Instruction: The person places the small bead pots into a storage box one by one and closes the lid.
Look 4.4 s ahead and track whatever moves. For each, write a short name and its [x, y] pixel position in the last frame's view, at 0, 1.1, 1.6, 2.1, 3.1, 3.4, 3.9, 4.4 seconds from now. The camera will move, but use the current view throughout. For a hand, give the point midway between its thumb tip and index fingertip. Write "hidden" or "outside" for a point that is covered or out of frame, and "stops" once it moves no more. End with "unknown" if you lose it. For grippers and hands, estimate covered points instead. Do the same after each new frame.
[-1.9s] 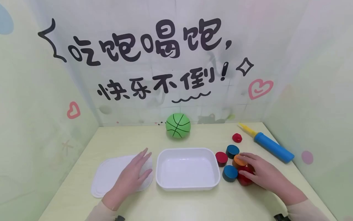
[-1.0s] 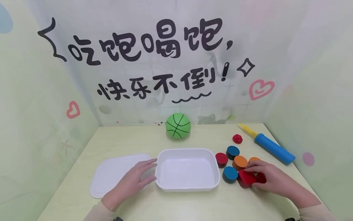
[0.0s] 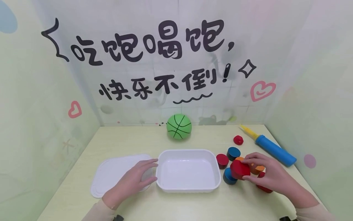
red square bead pot: [240, 169] [191, 163] [177, 163] [170, 164] stops
right hand: [244, 171] [192, 165] [177, 163] [170, 164] [177, 164] [187, 164] [214, 165] [244, 167]

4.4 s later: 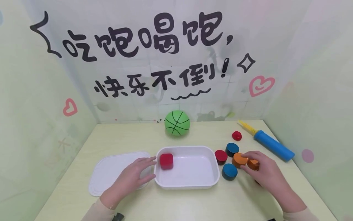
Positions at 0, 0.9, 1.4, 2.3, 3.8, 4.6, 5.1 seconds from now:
red square bead pot: [264, 178] [264, 178] [264, 178] [246, 170] [182, 172] [168, 175] [168, 176]
right hand: [243, 163] [268, 176] [269, 179] [250, 173] [184, 174] [169, 178] [169, 178]

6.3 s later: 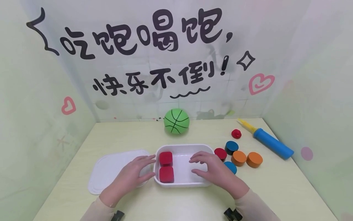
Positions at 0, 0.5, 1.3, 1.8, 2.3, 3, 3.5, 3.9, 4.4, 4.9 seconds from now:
blue round bead pot: [231, 167] [231, 167] [231, 167] [229, 170] [229, 168] [220, 158] [199, 159] [188, 159] [181, 159] [180, 159]
right hand: [191, 169] [213, 166] [232, 173] [231, 172] [231, 170] [222, 161] [200, 162] [188, 161] [181, 161] [182, 161]

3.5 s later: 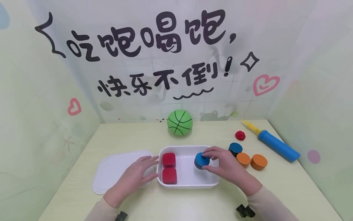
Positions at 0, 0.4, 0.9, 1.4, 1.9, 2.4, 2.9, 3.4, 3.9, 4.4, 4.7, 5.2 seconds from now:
blue round bead pot: [202, 161] [190, 160] [184, 160] stops
right hand: [203, 164] [191, 162] [184, 162] [185, 162] [196, 164] [214, 164] [235, 162] [250, 164] [259, 163] stops

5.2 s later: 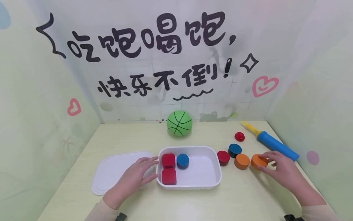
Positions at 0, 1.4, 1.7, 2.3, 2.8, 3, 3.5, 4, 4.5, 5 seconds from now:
orange round bead pot: [259, 161] [218, 166] [201, 170] [187, 175] stops
right hand: [260, 164] [218, 169] [202, 174] [186, 178] [184, 180] [184, 179] [197, 172] [219, 166] [234, 161] [242, 158]

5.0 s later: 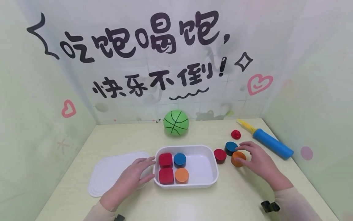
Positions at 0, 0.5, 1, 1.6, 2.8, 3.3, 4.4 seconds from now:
orange round bead pot: [238, 158] [238, 158] [238, 159] [241, 158] [206, 159] [196, 160] [193, 161]
right hand: [238, 156] [239, 157] [240, 160] [241, 159] [207, 162] [197, 163] [196, 162]

